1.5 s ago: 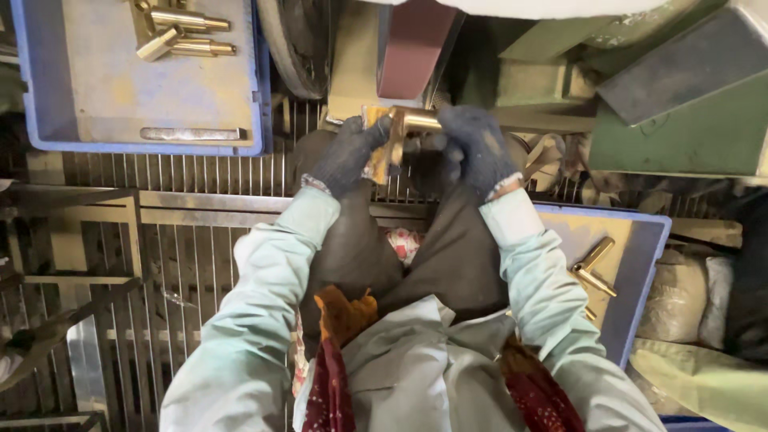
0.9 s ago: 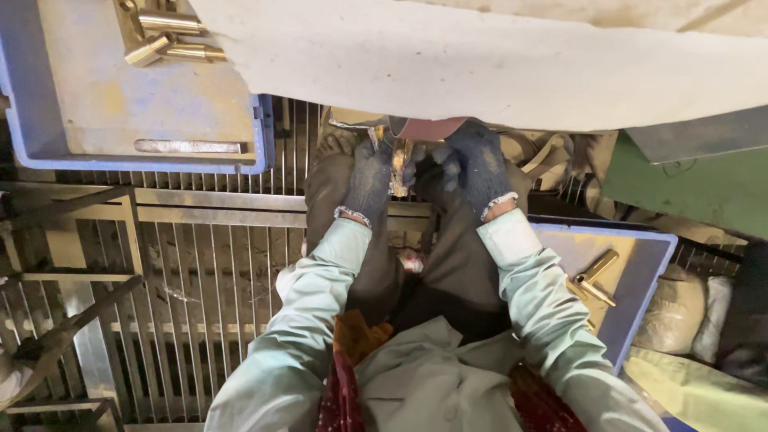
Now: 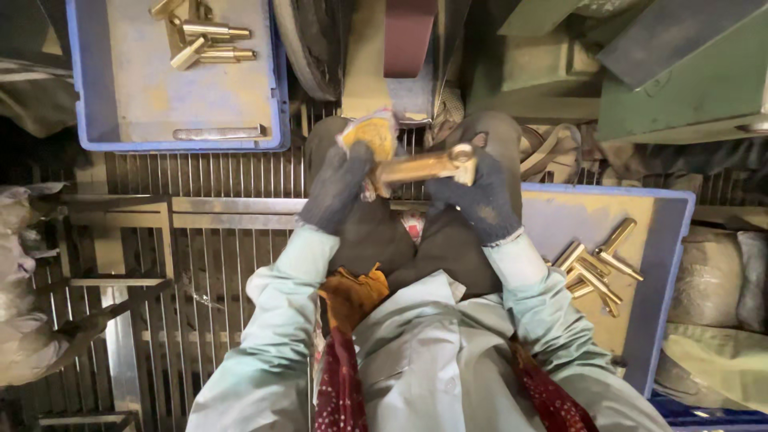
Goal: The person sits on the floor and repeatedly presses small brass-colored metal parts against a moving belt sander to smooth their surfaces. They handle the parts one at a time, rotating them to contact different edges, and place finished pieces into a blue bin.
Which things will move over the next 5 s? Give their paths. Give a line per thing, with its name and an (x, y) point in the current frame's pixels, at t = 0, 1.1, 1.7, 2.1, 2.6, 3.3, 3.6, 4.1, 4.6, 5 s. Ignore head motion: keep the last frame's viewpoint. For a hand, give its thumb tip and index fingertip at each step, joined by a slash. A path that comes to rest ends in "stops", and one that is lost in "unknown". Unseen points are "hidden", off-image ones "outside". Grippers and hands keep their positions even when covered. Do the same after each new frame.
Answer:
brass lever handle: (430, 167) (423, 93) (430, 93) (414, 93) (432, 128) (436, 98) (440, 98) (436, 100) (431, 98) (424, 90)
yellow-stained cloth pad: (370, 137) (379, 101) (372, 99) (367, 102) (377, 119) (393, 96) (391, 100) (382, 103) (381, 103) (376, 97)
left hand: (372, 145)/(391, 147) (401, 91)/(401, 94) (396, 94)/(395, 104) (392, 97)/(391, 107) (404, 147)/(397, 106) (418, 96)/(422, 99) (414, 97)/(413, 103) (408, 98)/(410, 103) (406, 96)/(407, 105) (402, 96)/(404, 101)
right hand: (433, 186)/(436, 161) (422, 102)/(420, 106) (412, 92)/(412, 101) (408, 90)/(409, 100) (431, 135)/(443, 112) (436, 105)/(437, 108) (427, 102)/(424, 113) (424, 105)/(425, 109) (422, 98)/(422, 101) (422, 94)/(429, 98)

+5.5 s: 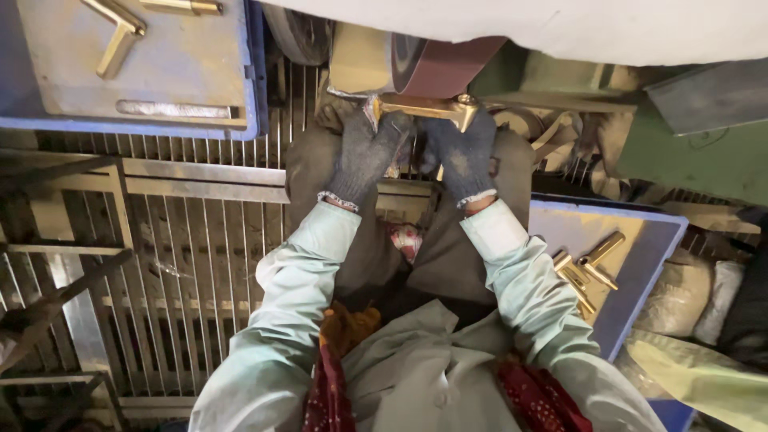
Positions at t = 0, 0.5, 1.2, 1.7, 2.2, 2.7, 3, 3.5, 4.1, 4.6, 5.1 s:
brass lever handle: (430, 109) (420, 109) (422, 116) (432, 172) (418, 122) (406, 112) (403, 105) (437, 104) (449, 200) (444, 120) (437, 118)
yellow-stained cloth pad: (372, 113) (361, 114) (364, 120) (389, 194) (390, 149) (361, 122) (350, 111) (391, 133) (392, 171) (387, 114) (367, 101)
left hand: (404, 118)/(403, 115) (393, 115)/(394, 121) (400, 126)/(399, 112) (413, 216)/(399, 172) (421, 153)/(400, 119) (392, 122)/(376, 95) (380, 103)/(379, 93) (390, 91)/(407, 103) (406, 206)/(408, 164) (408, 109)/(414, 118) (392, 96)/(394, 103)
right hand: (426, 115)/(431, 118) (414, 112)/(417, 114) (420, 119)/(424, 111) (447, 137)/(439, 128) (411, 125)/(415, 102) (412, 115)/(413, 96) (407, 108)/(412, 100) (416, 105)/(419, 98) (472, 221)/(462, 182) (477, 105)/(445, 113) (452, 93)/(431, 97)

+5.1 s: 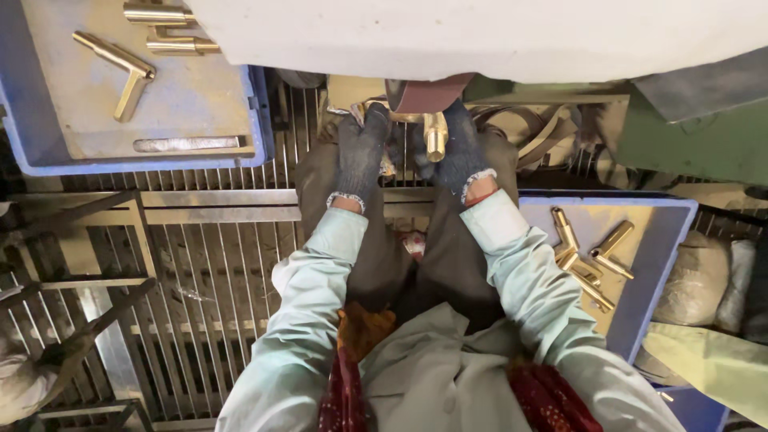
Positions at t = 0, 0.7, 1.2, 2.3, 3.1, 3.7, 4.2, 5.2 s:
brass lever handle: (430, 122) (427, 123) (437, 135) (413, 158) (300, 138) hidden hidden (142, 9)
brass lever handle: hidden hidden hidden hidden hidden (507, 294) (565, 239) (419, 162)
yellow-stained cloth pad: (359, 114) (356, 116) (379, 123) (381, 109) (278, 133) (201, 150) (279, 152) (383, 154)
left hand: (382, 107)/(386, 113) (377, 112)/(380, 120) (402, 125)/(407, 131) (393, 108)/(399, 107) (262, 146)/(246, 128) (202, 142)/(192, 138) (278, 154)/(257, 126) (393, 166)/(402, 141)
right hand: (441, 97)/(422, 103) (450, 93)/(421, 121) (473, 110)/(444, 129) (399, 166)/(386, 160) (540, 229)/(533, 210) (516, 282)/(516, 271) (569, 256)/(584, 243) (467, 166)/(452, 150)

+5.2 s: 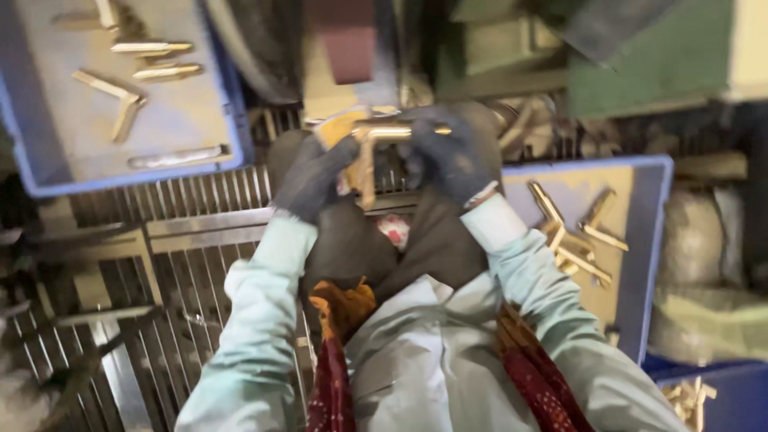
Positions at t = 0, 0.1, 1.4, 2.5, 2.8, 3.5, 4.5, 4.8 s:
brass lever handle: (374, 137) (374, 122) (372, 165) (388, 90) (390, 89) (380, 108) (399, 100) (391, 90)
yellow-stained cloth pad: (341, 134) (349, 132) (337, 139) (343, 103) (334, 103) (329, 117) (348, 109) (340, 100)
left hand: (349, 141)/(359, 123) (355, 125)/(366, 118) (356, 152)/(361, 133) (367, 96)/(370, 100) (358, 95)/(362, 104) (356, 129)/(355, 116) (372, 103)/(372, 108) (369, 98)/(370, 106)
right hand: (417, 131)/(404, 122) (419, 109)/(410, 113) (407, 178)/(395, 153) (387, 102)/(386, 107) (375, 95)/(372, 104) (384, 120)/(389, 100) (388, 110)/(388, 120) (387, 95)/(390, 105)

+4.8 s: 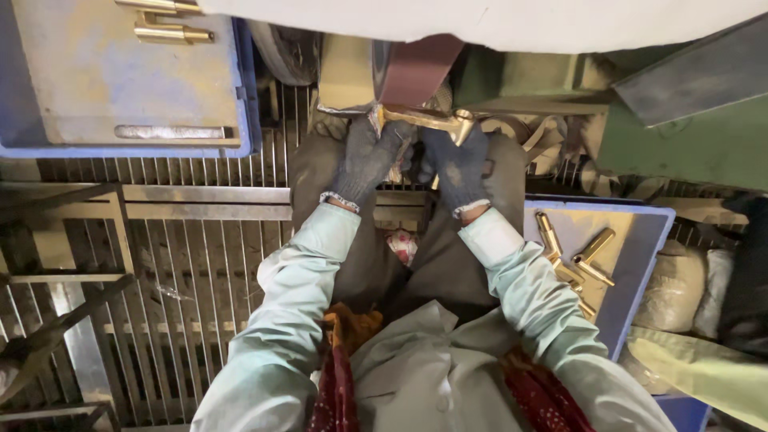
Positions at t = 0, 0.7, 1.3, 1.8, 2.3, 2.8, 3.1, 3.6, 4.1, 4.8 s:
brass lever handle: (432, 120) (422, 116) (418, 121) (413, 109) (409, 115) (430, 187) (415, 146) (399, 123) (399, 110) (437, 138)
yellow-stained cloth pad: (377, 120) (370, 120) (363, 125) (355, 115) (355, 119) (374, 187) (375, 172) (368, 139) (346, 122) (373, 148)
left hand: (408, 125)/(407, 131) (398, 124)/(399, 128) (393, 126)/(395, 126) (385, 119)/(387, 120) (383, 120)/(384, 125) (401, 213)/(387, 165) (408, 187)/(388, 150) (403, 143)/(374, 114) (374, 112)/(375, 110) (387, 138)/(389, 134)
right hand: (427, 125)/(428, 135) (421, 121)/(421, 130) (412, 122)/(417, 131) (407, 112)/(409, 120) (404, 120)/(406, 127) (440, 171)/(448, 152) (406, 148)/(409, 122) (404, 130)/(404, 113) (398, 112)/(399, 110) (429, 164)/(431, 154)

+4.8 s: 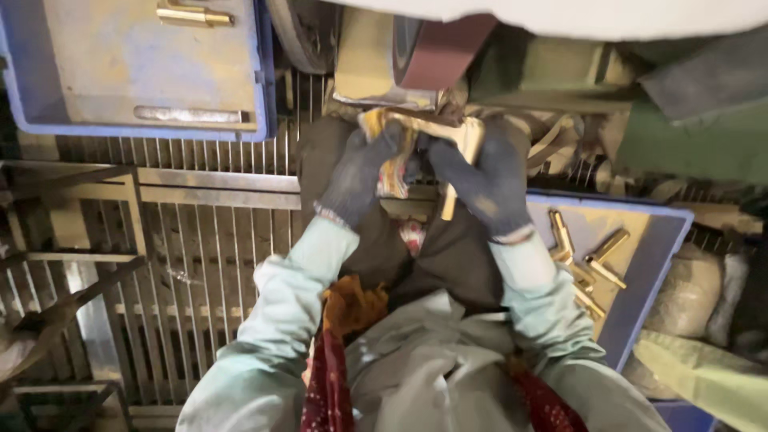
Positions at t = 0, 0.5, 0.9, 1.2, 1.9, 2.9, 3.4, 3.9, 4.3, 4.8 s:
brass lever handle: (446, 132) (453, 195) (451, 122) (444, 110) (432, 114) (451, 109) (446, 226) (423, 172) (423, 149) (429, 198)
yellow-stained cloth pad: (382, 142) (389, 173) (388, 116) (380, 104) (358, 105) (386, 105) (414, 157) (402, 112) (392, 105) (394, 136)
left hand: (396, 131)/(398, 127) (405, 204)/(397, 158) (413, 120)/(422, 114) (403, 104)/(405, 105) (383, 99)/(389, 102) (408, 103)/(410, 108) (431, 181)/(434, 153) (415, 114)/(431, 112) (403, 109)/(405, 110) (405, 164)/(411, 137)
right hand: (438, 158)/(441, 148) (469, 216)/(471, 173) (486, 114)/(449, 135) (470, 98)/(444, 104) (451, 94)/(422, 114) (478, 85)/(446, 106) (421, 271)/(425, 211) (400, 195)/(386, 173) (408, 155)/(391, 156) (424, 218)/(416, 184)

